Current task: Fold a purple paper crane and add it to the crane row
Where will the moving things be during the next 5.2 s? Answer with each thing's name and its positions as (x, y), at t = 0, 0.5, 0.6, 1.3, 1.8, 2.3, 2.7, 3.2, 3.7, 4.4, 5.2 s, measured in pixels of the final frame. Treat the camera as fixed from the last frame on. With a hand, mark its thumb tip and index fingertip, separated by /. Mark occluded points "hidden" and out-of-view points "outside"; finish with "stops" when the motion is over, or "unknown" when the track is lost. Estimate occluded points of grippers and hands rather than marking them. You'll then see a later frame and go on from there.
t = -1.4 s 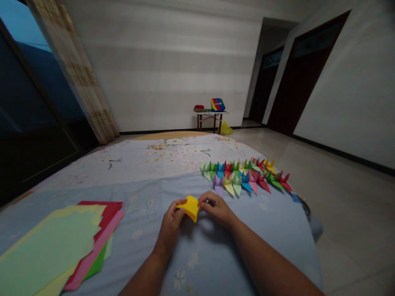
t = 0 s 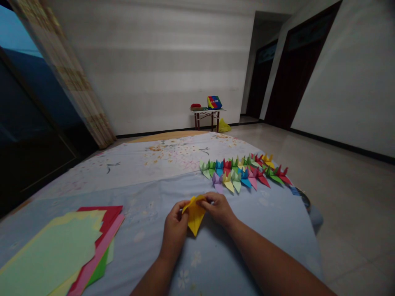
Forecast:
yellow folded origami paper: (195, 214) (194, 216) (194, 216) (188, 211) (187, 213) (190, 215) (193, 217) (195, 218) (199, 221) (200, 223) (191, 216)
left hand: (191, 209)/(190, 202) (195, 208)/(193, 203) (195, 208)/(193, 204) (189, 204)/(188, 203) (190, 204)/(191, 205) (198, 210)/(193, 204) (200, 214)/(195, 203) (203, 217)/(198, 203) (207, 223)/(203, 207) (207, 225)/(205, 208) (201, 215)/(194, 204)

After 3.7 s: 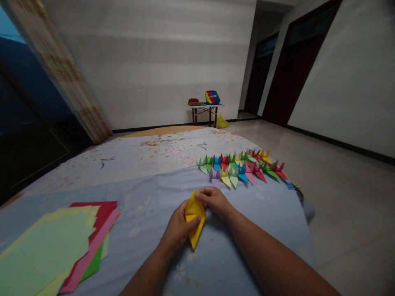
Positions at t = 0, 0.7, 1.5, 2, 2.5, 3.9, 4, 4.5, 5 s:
yellow folded origami paper: (195, 216) (196, 218) (187, 211) (192, 200) (194, 202) (193, 207) (193, 207) (192, 212) (191, 216)
left hand: (203, 218)/(200, 202) (203, 220)/(201, 203) (197, 210)/(191, 199) (183, 198)/(188, 196) (189, 199)/(194, 202) (192, 203)/(190, 206) (192, 203)/(191, 206) (183, 196)/(184, 196) (182, 200)/(181, 197)
right hand: (195, 195)/(197, 199) (196, 194)/(199, 197) (192, 201)/(194, 203) (196, 194)/(198, 195) (195, 196)/(197, 196) (190, 206)/(191, 200) (190, 207)/(191, 201) (191, 212)/(190, 203) (188, 216)/(189, 206)

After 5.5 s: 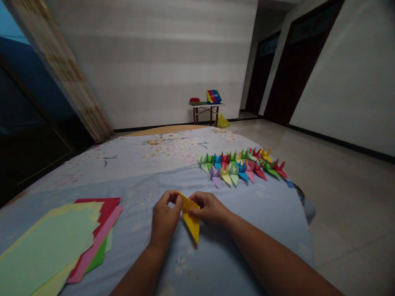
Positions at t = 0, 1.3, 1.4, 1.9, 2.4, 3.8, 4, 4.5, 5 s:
yellow folded origami paper: (190, 215) (193, 212) (194, 210) (195, 207) (194, 209) stops
left hand: (182, 197)/(181, 195) (181, 192)/(181, 188) (184, 197)/(184, 193) (192, 215)/(193, 208) (189, 209)/(184, 198) (193, 225)/(196, 216) (193, 225)/(196, 215) stops
right hand: (189, 214)/(187, 207) (191, 210)/(189, 201) (194, 207)/(192, 200) (195, 205)/(196, 197) (192, 207)/(193, 197) (196, 200)/(195, 191) (194, 200)/(194, 190) (194, 199)/(185, 191) (195, 201)/(186, 200)

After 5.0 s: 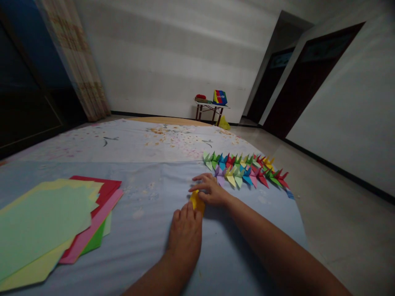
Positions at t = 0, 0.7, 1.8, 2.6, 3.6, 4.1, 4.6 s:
left hand: (194, 222)/(198, 213) (196, 222)/(200, 214) (195, 221)/(199, 208) stops
right hand: (199, 196)/(190, 194) (198, 203)/(190, 199) (199, 194)/(196, 186) (194, 183)/(197, 187) (190, 190)/(195, 192) (192, 191)/(194, 181) (199, 199)/(195, 194)

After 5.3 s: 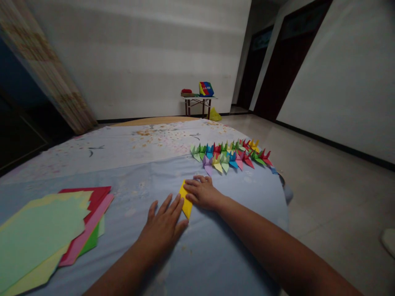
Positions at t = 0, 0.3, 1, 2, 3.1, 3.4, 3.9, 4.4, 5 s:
yellow folded origami paper: (187, 200) (186, 200) (185, 196) (184, 198) (184, 197) (185, 198) (183, 199) (171, 202) (179, 203)
left hand: (186, 220)/(185, 201) (191, 237)/(190, 213) (195, 232)/(194, 211) (194, 233)/(194, 212) (190, 224)/(193, 207) (189, 218)/(185, 201) (178, 206)/(179, 198) (170, 196)/(165, 187) (173, 200)/(175, 193)
right hand: (187, 196)/(183, 187) (187, 197)/(182, 188) (191, 196)/(187, 185) (186, 199)/(181, 189) (189, 195)/(193, 192) (188, 196)/(193, 191) (189, 194)/(190, 192) (184, 194)/(177, 188) (184, 194)/(180, 188)

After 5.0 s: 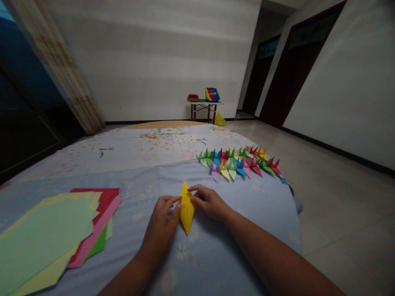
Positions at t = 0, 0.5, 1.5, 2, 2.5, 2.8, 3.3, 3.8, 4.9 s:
left hand: (181, 205)/(183, 198) (185, 215)/(186, 215) (180, 218)/(188, 210) (184, 216)/(191, 212) (189, 222)/(193, 217) (190, 222)/(192, 215) (185, 208)/(187, 210) (182, 204)/(183, 206) (182, 208)/(190, 196)
right hand: (192, 200)/(187, 193) (188, 206)/(189, 207) (198, 230)/(193, 222) (200, 220)/(198, 218) (199, 218)/(200, 215) (197, 206)/(198, 208) (193, 207)/(193, 202) (194, 200)/(194, 201) (195, 196)/(192, 196)

